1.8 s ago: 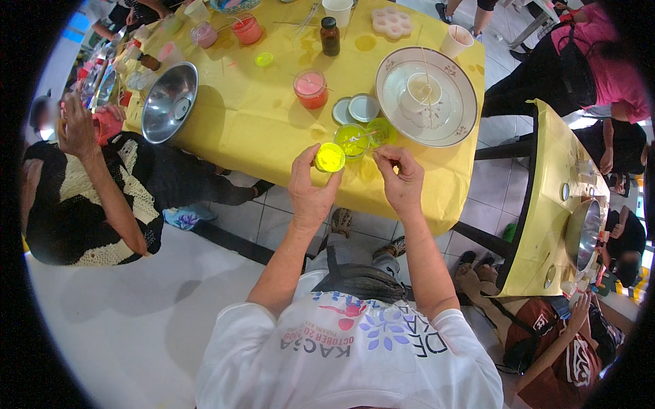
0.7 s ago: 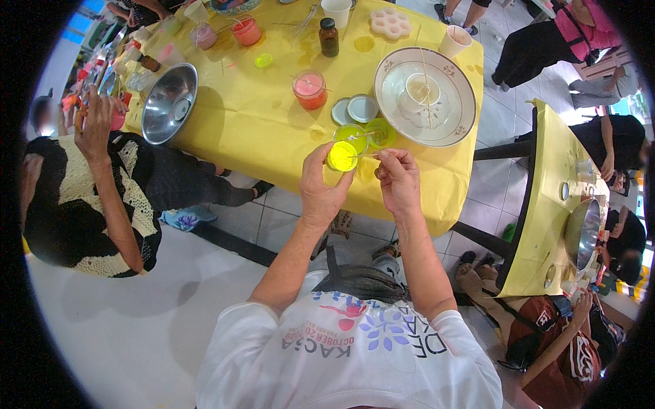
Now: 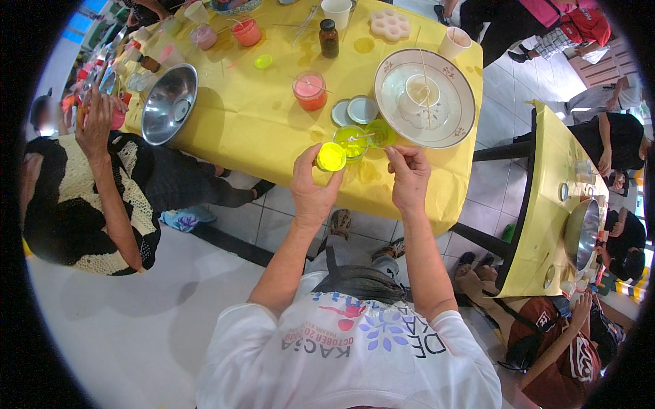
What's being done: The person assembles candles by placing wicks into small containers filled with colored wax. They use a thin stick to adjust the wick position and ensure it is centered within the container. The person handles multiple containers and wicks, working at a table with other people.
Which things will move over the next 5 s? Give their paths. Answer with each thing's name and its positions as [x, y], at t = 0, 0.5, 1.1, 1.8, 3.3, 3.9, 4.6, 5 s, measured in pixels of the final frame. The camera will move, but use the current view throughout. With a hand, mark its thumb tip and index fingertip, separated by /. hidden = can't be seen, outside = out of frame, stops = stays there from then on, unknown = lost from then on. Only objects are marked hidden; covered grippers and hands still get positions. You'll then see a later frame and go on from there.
thin wooden stirring stick: [377, 147] [367, 156] [367, 154] [371, 146] [354, 151] [360, 144] [372, 146] [374, 151]
right hand: [390, 152]/[394, 151] [388, 155]/[393, 156] [388, 154]/[392, 151] [381, 155]/[383, 154] [363, 152]/[368, 153] [365, 148]/[371, 149] [390, 150]/[395, 151] [387, 154]/[389, 156]

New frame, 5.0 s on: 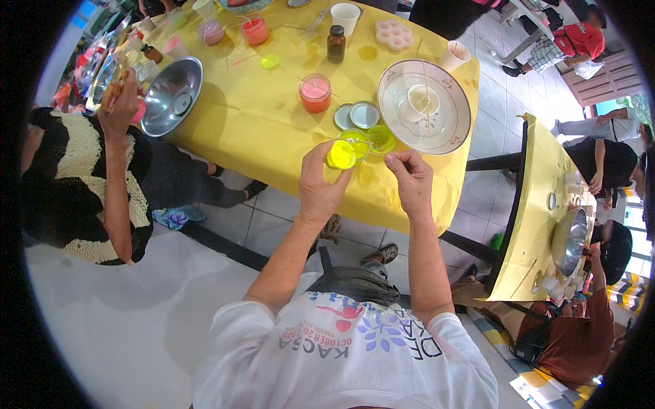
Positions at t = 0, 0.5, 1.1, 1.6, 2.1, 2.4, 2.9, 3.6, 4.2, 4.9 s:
small jar of neon yellow pigment: [341, 154] [344, 153] [327, 154] [326, 157] [330, 138] [385, 140] [547, 204] [577, 223] stops
thin wooden stirring stick: [375, 154] [367, 155] [377, 152] [361, 149] hidden hidden hidden hidden hidden hidden
left hand: [347, 168]/[332, 143] [349, 166]/[336, 141] [335, 167]/[319, 144] [336, 169]/[318, 145] [340, 156]/[324, 126] [397, 166]/[392, 128] [566, 244]/[573, 221] [587, 248]/[592, 232] [591, 241]/[597, 227] [590, 238]/[594, 223]
right hand: [387, 158]/[389, 160] [386, 159]/[386, 161] [393, 157]/[394, 159] [366, 155]/[370, 158] [348, 159]/[350, 157] [360, 162]/[367, 160] [471, 239]/[471, 235] [504, 264]/[504, 263] [509, 265]/[509, 264] [511, 261]/[510, 262]

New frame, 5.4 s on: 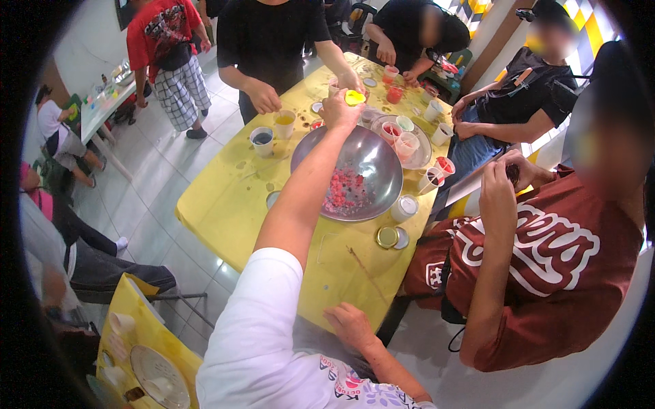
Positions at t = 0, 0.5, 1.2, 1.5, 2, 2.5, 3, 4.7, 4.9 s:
small jar of neon yellow pigment: [354, 98] [383, 77] [383, 77] [383, 77] hidden hidden hidden hidden hidden
left hand: [364, 105]/[344, 89] [384, 117]/[369, 107] [286, 406]/[282, 406] outside outside outside stops
right hand: [326, 316]/[329, 313] [329, 320]/[328, 314] [284, 380]/[280, 376] [253, 406]/[250, 402] outside outside outside outside outside

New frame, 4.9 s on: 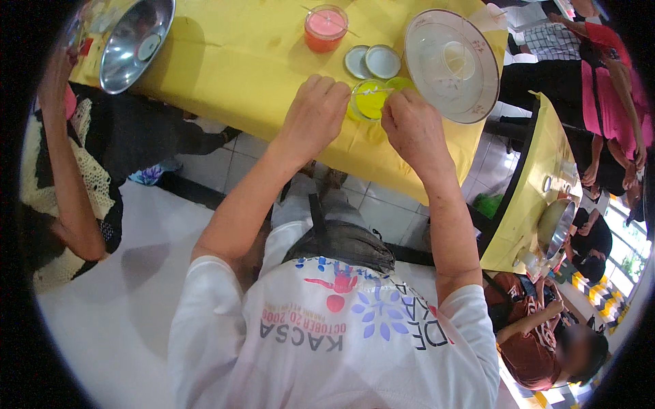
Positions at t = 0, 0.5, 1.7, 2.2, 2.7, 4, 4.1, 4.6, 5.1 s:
right hand: [392, 112]/[395, 109] [383, 96]/[390, 98] [393, 106]/[400, 106] [390, 108]/[395, 109] [399, 103]/[400, 101] [385, 109]/[391, 111] [390, 103]/[396, 105] [392, 103]/[399, 103] [388, 107]/[393, 107]

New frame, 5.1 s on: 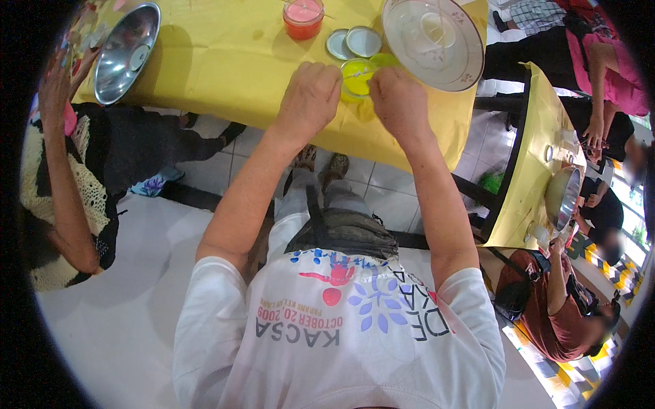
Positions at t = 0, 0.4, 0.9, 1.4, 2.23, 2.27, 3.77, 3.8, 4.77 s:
thin wooden stirring stick: [360, 93] [360, 94] [367, 86] [375, 77] hidden hidden hidden hidden hidden
left hand: [336, 83]/[334, 78] [338, 86]/[338, 81] [340, 86]/[340, 80] [341, 78]/[342, 71] [333, 69]/[339, 68] [333, 69]/[338, 68] [322, 88]/[323, 86] [322, 87]/[323, 85] [334, 93]/[333, 90]
right hand: [375, 85]/[380, 85] [372, 90]/[380, 91] [383, 84]/[389, 85] [382, 81]/[391, 81] [380, 73]/[390, 72] [378, 75]/[388, 74] [354, 93]/[356, 87] [353, 96]/[355, 90] [370, 93]/[374, 95]

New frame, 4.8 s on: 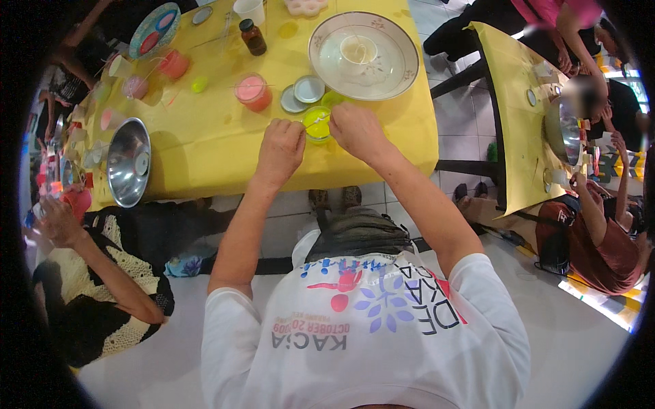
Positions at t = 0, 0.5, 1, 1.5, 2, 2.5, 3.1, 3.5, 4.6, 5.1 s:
left hand: [303, 134]/[300, 133] [308, 139]/[307, 136] [306, 139]/[304, 136] [301, 135]/[300, 130] [302, 136]/[301, 130] [302, 139]/[300, 132] [289, 131]/[287, 130] [297, 138]/[293, 137] [288, 139]/[282, 134] [276, 131]/[271, 127]
right hand: [334, 121]/[338, 121] [337, 128]/[342, 127] [341, 137]/[349, 135] [349, 138]/[355, 137] [353, 139]/[360, 137] [353, 137]/[360, 136] [348, 140]/[356, 138] [349, 141]/[358, 139] [359, 142]/[365, 141] [359, 143]/[364, 142]

